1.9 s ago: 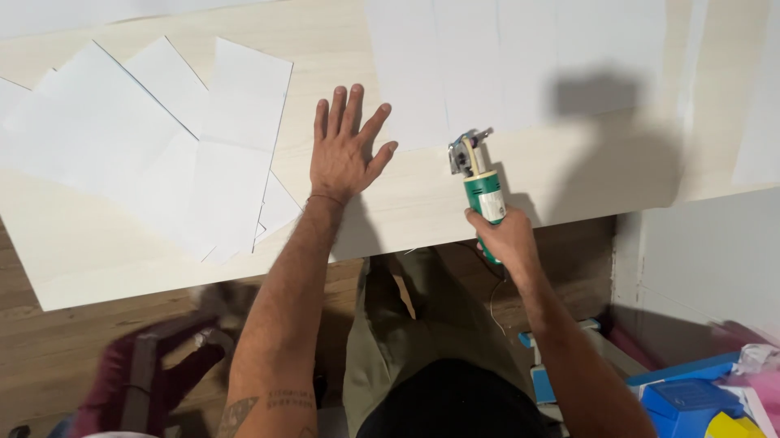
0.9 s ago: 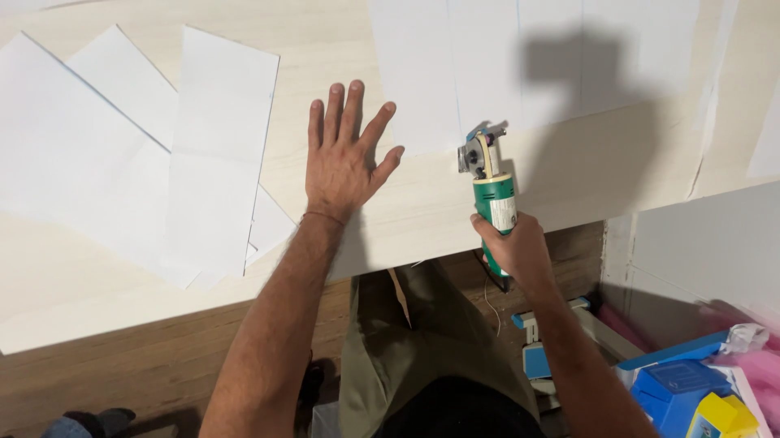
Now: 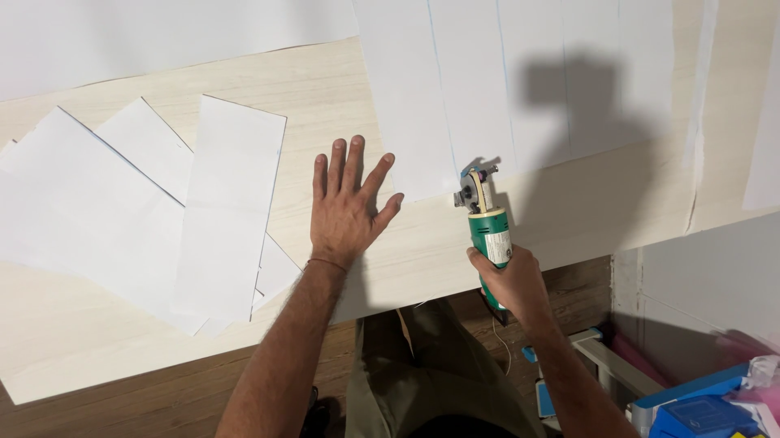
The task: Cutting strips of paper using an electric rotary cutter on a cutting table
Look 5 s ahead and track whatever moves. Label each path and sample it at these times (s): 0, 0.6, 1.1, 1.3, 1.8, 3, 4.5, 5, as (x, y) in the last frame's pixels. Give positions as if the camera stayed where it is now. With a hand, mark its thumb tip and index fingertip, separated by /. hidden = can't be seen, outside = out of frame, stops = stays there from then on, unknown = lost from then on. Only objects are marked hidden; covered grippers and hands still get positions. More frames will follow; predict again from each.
green electric rotary cutter: (489, 231) (486, 222) (484, 213) (485, 209) (482, 198) (481, 179) (477, 149) (474, 135)
right hand: (472, 252)/(485, 266) (469, 243)/(483, 260) (465, 233)/(480, 252) (464, 229)/(479, 248) (461, 217)/(473, 237) (459, 201)/(471, 218) (455, 171)/(471, 191) (451, 157)/(467, 181)

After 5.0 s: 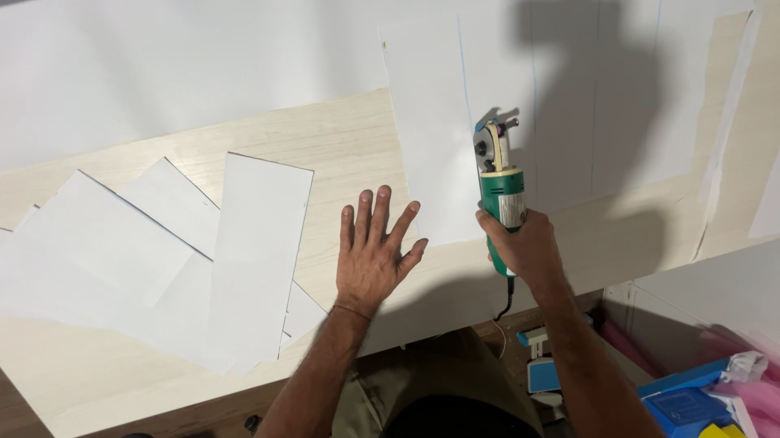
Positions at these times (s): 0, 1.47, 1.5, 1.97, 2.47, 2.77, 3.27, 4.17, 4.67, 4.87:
green electric rotary cutter: (501, 191) (501, 167) (502, 167) (499, 174) (498, 143) (496, 158) (527, 268) (535, 262) (534, 258) (532, 256)
white paper sheet with blue lines: (575, 112) (575, 112) (575, 112) (575, 112) (575, 112) (565, 142) (604, 198) (580, 160) stops
left hand: (427, 239)/(419, 202) (426, 243)/(418, 205) (426, 243)/(418, 206) (430, 251)/(421, 210) (479, 225)/(487, 206) (518, 260)/(503, 223) (515, 312)/(509, 295) (487, 292)/(415, 229) stops
right hand: (477, 214)/(491, 234) (477, 193)/(490, 210) (478, 193)/(490, 210) (471, 205)/(490, 208) (478, 176)/(508, 200) (476, 189)/(498, 174) (515, 296)/(530, 289) (527, 284)/(555, 295) (524, 280)/(548, 291) (523, 279)/(547, 291)

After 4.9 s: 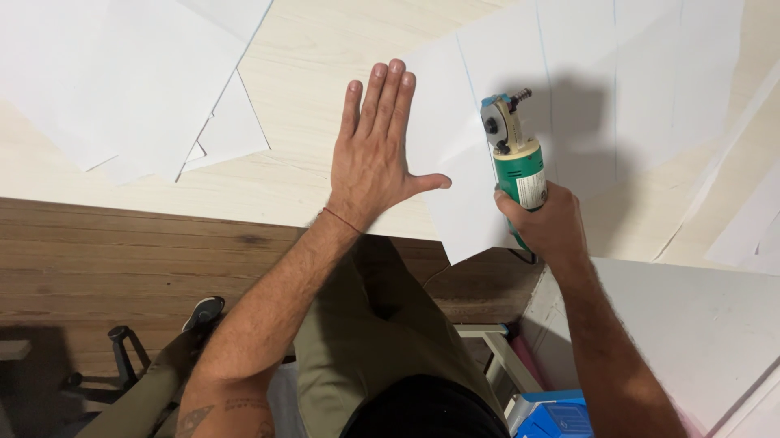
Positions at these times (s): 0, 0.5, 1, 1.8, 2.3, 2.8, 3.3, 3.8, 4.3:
green electric rotary cutter: (519, 170) (519, 165) (517, 157) (513, 145) (510, 134) (508, 124) (504, 106) (534, 117) (611, 250)
white paper strip: hidden hidden hidden hidden hidden (447, 151) (447, 151) (374, 139) (359, 152)
left hand: (461, 184)/(406, 75) (460, 186)/(407, 76) (459, 186)/(407, 75) (455, 187)/(408, 76) (456, 188)/(408, 77) (455, 188)/(408, 77) (454, 191)/(409, 79) (379, 168)/(322, 38) (529, 222)/(512, 137)
right hand: (500, 195)/(520, 216) (499, 190)/(518, 211) (497, 183)/(515, 203) (493, 170)/(512, 188) (491, 164)/(509, 178) (487, 154)/(505, 168) (485, 137)/(505, 154) (508, 146)/(506, 147) (580, 269)/(586, 249)

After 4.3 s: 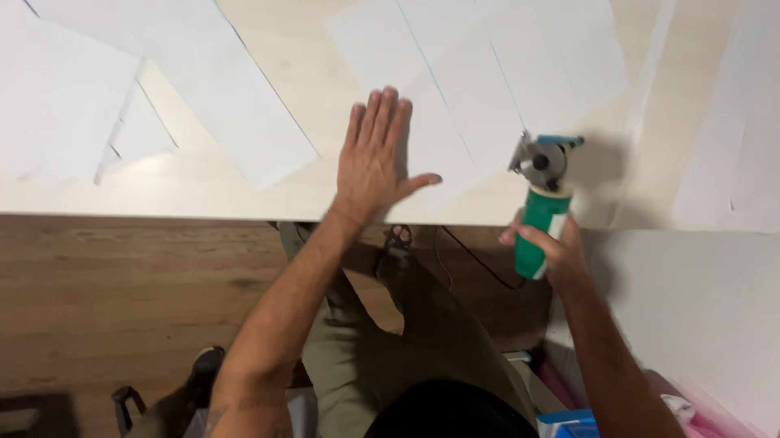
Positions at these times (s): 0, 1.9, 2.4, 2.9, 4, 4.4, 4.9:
green electric rotary cutter: (545, 207) (469, 192) (468, 190) (467, 186) (460, 174) (457, 166) (452, 158)
white paper sheet with blue lines: (487, 75) (454, 27) stops
right hand: (518, 232)/(523, 213) (457, 214)/(469, 210) (456, 213)/(470, 210) (454, 208)/(468, 208) (449, 196)/(463, 197) (445, 189)/(461, 190) (439, 180)/(453, 183)

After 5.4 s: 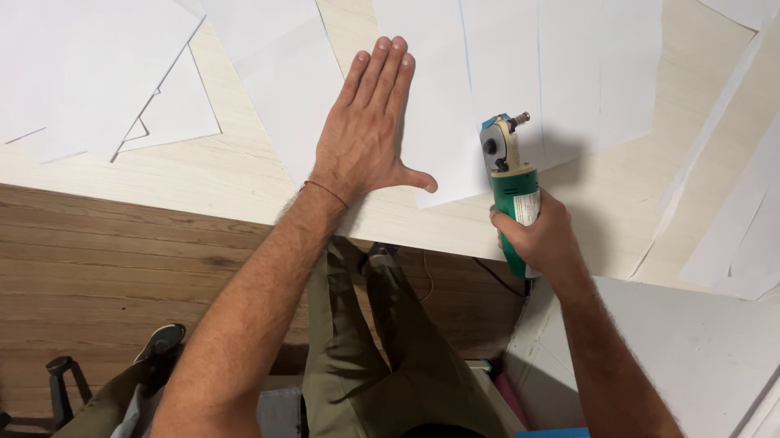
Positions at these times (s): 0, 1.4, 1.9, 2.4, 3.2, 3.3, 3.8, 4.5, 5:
green electric rotary cutter: (514, 192) (509, 151) (508, 133) (507, 112) (502, 82) (502, 78) (501, 55) (498, 18) outside
right hand: (495, 215)/(509, 218) (489, 176)/(500, 183) (490, 161)/(500, 166) (487, 143)/(497, 151) (473, 123)/(488, 118) (473, 120)/(488, 115) (477, 95)/(488, 93) (468, 59)/(487, 60) (465, 22)/(478, 31)

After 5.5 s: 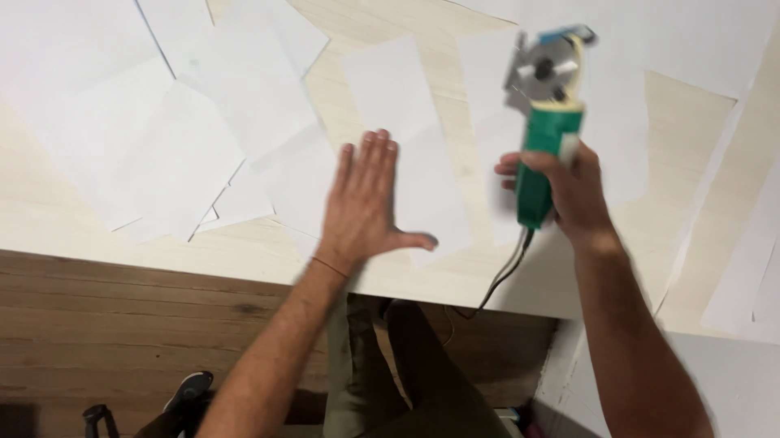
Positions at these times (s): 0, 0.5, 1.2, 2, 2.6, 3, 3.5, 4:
green electric rotary cutter: (548, 128) (605, 296) (571, 295) (571, 283) (569, 277) (569, 274) (569, 270) (567, 263)
white paper sheet with blue lines: (591, 122) (554, 134) (549, 169) stops
white paper strip: (408, 146) (392, 173) stops
left hand: (438, 253)/(395, 145) (496, 231)/(477, 159) (509, 257)/(491, 147) (503, 251)/(486, 144) stops
right hand: (521, 157)/(526, 148) (577, 307)/(591, 300) (559, 307)/(571, 306) (552, 293)/(567, 298) (549, 288)/(567, 295) (549, 285)/(564, 291) (548, 281)/(561, 285) (546, 274)/(561, 280)

